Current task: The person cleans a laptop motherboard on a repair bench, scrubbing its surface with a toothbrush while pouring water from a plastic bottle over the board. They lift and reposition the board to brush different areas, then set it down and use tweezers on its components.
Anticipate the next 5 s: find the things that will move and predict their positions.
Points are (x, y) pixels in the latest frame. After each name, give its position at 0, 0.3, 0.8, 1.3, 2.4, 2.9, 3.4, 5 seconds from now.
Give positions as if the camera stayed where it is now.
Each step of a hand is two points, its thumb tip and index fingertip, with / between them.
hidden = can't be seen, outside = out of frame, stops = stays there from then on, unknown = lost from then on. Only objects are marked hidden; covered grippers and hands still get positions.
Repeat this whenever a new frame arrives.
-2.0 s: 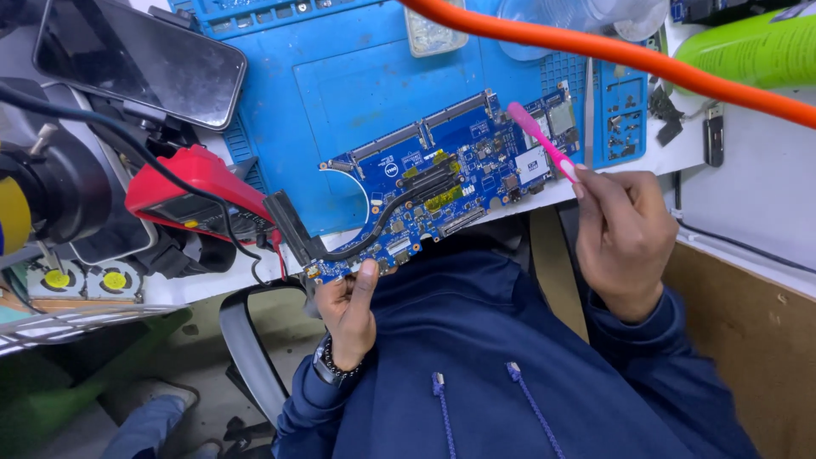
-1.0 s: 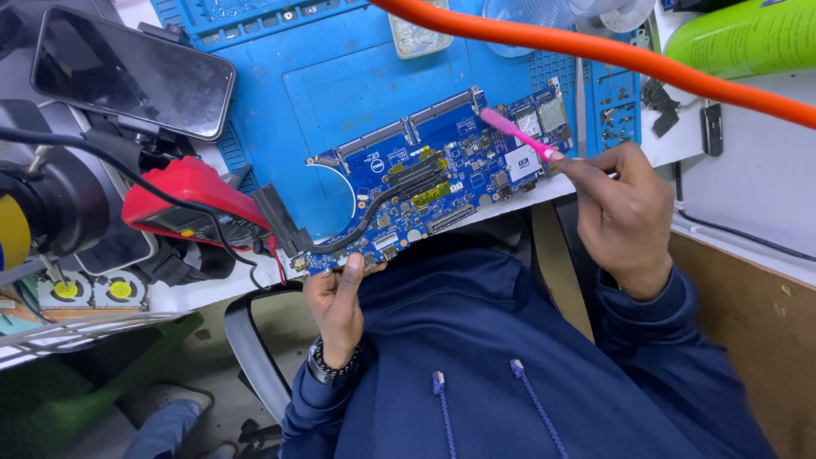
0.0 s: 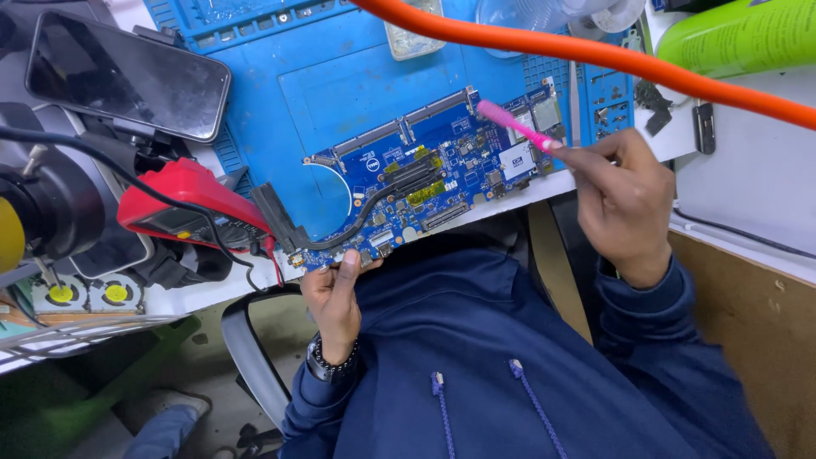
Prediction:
pink toothbrush: (539, 140) (529, 147) (555, 136) (548, 186) (444, 201) (383, 223) (366, 240) (371, 266)
clear plastic bottle: (529, 11) (529, 11) (529, 11) (529, 11) (529, 11) (529, 11) outside (687, 123)
left hand: (354, 252)/(365, 253) (353, 253)/(359, 267) (349, 246)/(340, 291) (347, 244)/(356, 250) (469, 247)/(467, 216) (403, 226)/(426, 232) (377, 252)/(400, 270) (380, 271)/(397, 250)
right hand: (570, 152)/(553, 140) (572, 151)/(549, 139) (589, 154)/(575, 142) (571, 201)/(545, 200) (477, 227)/(473, 215) (517, 151)/(556, 105) (527, 45)/outside (779, 136)/(740, 70)

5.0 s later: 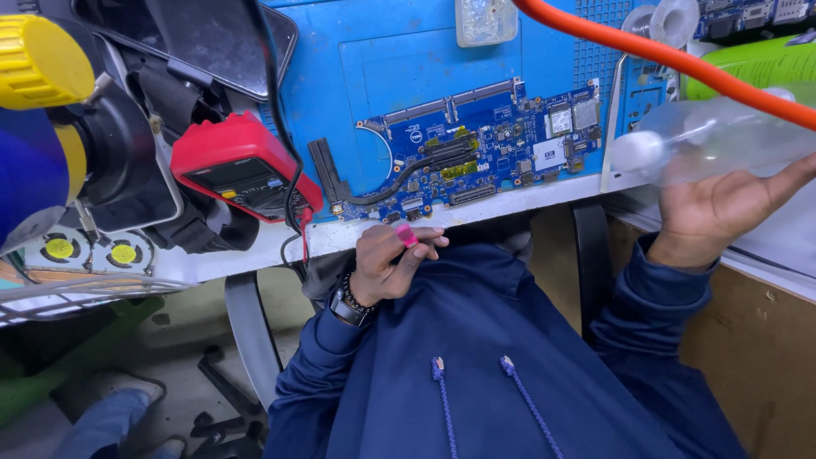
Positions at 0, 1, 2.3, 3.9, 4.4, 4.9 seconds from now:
pink toothbrush: (412, 244) (419, 237) (428, 232) (433, 229) (424, 231) (425, 237)
clear plastic bottle: (727, 138) (661, 90) (669, 65) (658, 81) (700, 56) (657, 36)
left hand: (423, 250)/(438, 231) (431, 245)/(445, 222) (436, 243)/(447, 221) (440, 243)/(450, 218) (434, 240)/(451, 221) (437, 249)/(452, 227)
right hand: (814, 156)/(772, 97) (761, 136)/outside (780, 85)/outside (707, 115)/(781, 94) (810, 72)/outside (724, 22)/outside

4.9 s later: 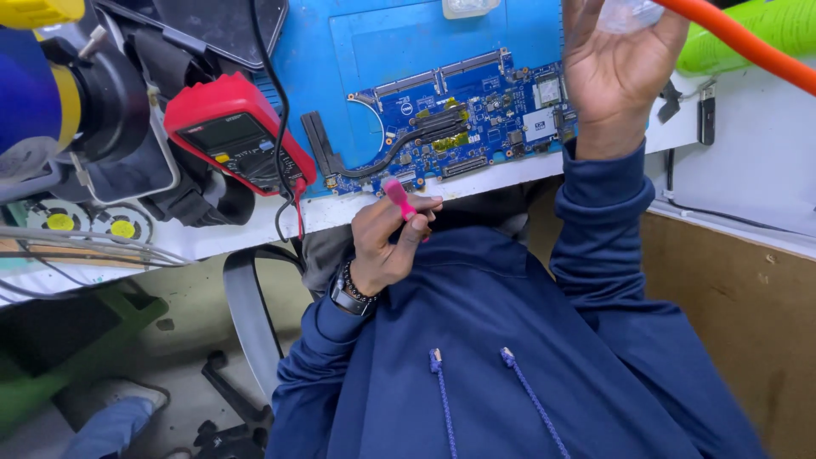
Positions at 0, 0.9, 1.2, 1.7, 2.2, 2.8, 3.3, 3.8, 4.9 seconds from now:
pink toothbrush: (408, 210) (395, 219) (390, 219) (416, 214) (503, 192) (590, 119) (590, 113) (582, 106) (586, 101)
clear plastic bottle: (627, 13) (579, 11) (552, 3) outside stops
left hand: (420, 220)/(435, 202) (407, 225)/(423, 208) (402, 224)/(421, 206) (432, 224)/(447, 207) (498, 208)/(487, 212) (414, 208)/(423, 190) (420, 178)/(435, 191) (433, 189)/(443, 189) (436, 180)/(446, 180)
right hand: outside (551, 28)/outside (527, 4)/outside (533, 28)/outside (517, 222)/(510, 192) (607, 120)/(606, 116) (606, 111)/(607, 111) (592, 111)/(607, 108) (597, 109)/(604, 114)

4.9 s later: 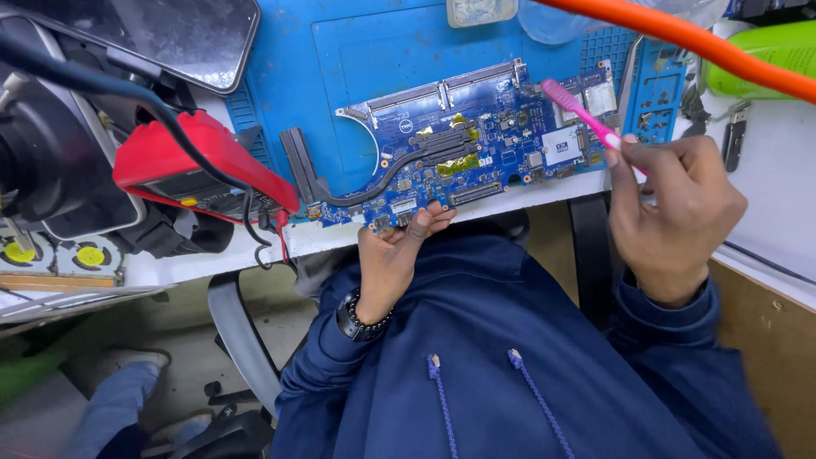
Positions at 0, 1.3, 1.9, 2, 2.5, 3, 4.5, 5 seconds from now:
pink toothbrush: (604, 134) (583, 119) (607, 150) (596, 181) (579, 177) (589, 167) (584, 139) (586, 137)
left hand: (431, 213)/(442, 206) (428, 213)/(443, 205) (418, 209)/(444, 208) stops
right hand: (616, 145)/(623, 151) (597, 130)/(604, 129) (618, 161)/(627, 165) (608, 184)/(617, 190) (590, 180)/(601, 187) (599, 175)/(616, 171) (596, 141)/(609, 141) (596, 140)/(612, 140)

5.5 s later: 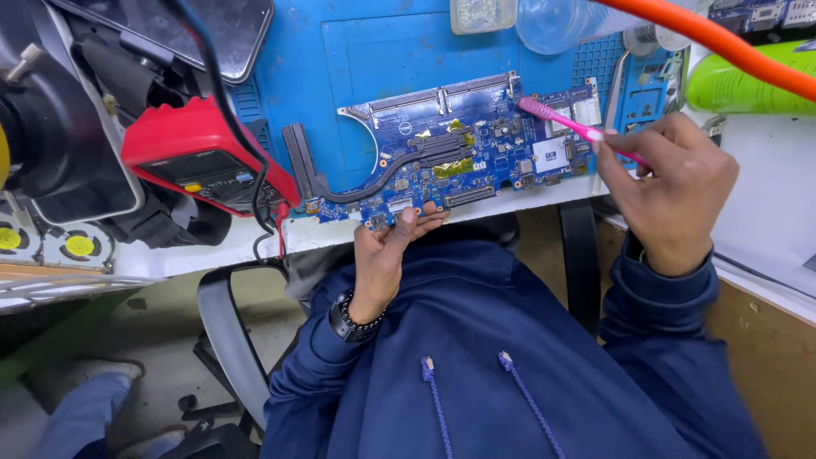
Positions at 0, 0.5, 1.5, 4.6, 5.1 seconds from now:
blue laptop motherboard: (447, 152) (448, 150) (450, 145) (408, 170) (405, 175)
pink toothbrush: (588, 131) (577, 128) (623, 122) (622, 43) (625, 44)
left hand: (414, 211)/(436, 207) (415, 210)/(431, 210) (401, 210)/(400, 242) unknown
right hand: (599, 131)/(609, 138) (587, 129)/(599, 132) (629, 123)/(649, 131) (610, 57)/(601, 46) (613, 59)/(600, 47)

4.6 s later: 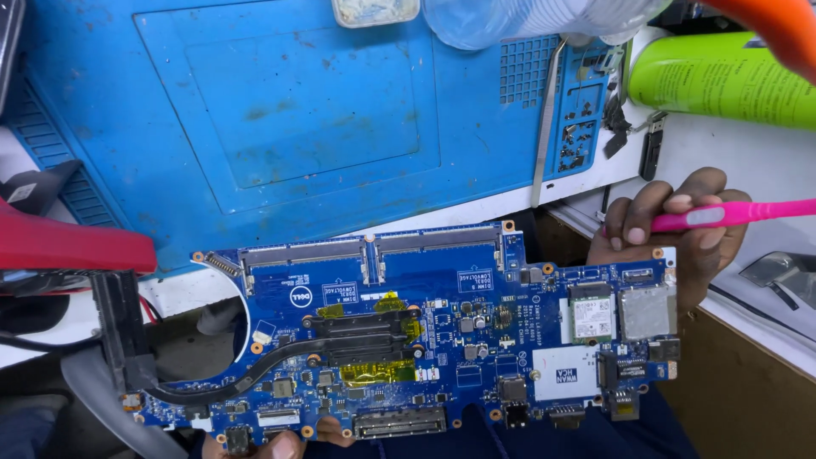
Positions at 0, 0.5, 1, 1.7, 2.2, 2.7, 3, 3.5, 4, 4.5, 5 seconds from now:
blue laptop motherboard: (389, 342) (382, 349) (390, 354) (389, 426) outside (385, 443) (387, 429) (390, 321) (383, 313) stops
pink toothbrush: (727, 214) (733, 217) (791, 230) outside outside outside outside outside (660, 380) (591, 416) (304, 209)
right hand: (708, 235)/(689, 212) (712, 239)/(687, 215) (770, 252)/(738, 230) outside outside outside outside outside (672, 406)/(685, 406) (620, 439)/(612, 416) (348, 247)/(320, 202)

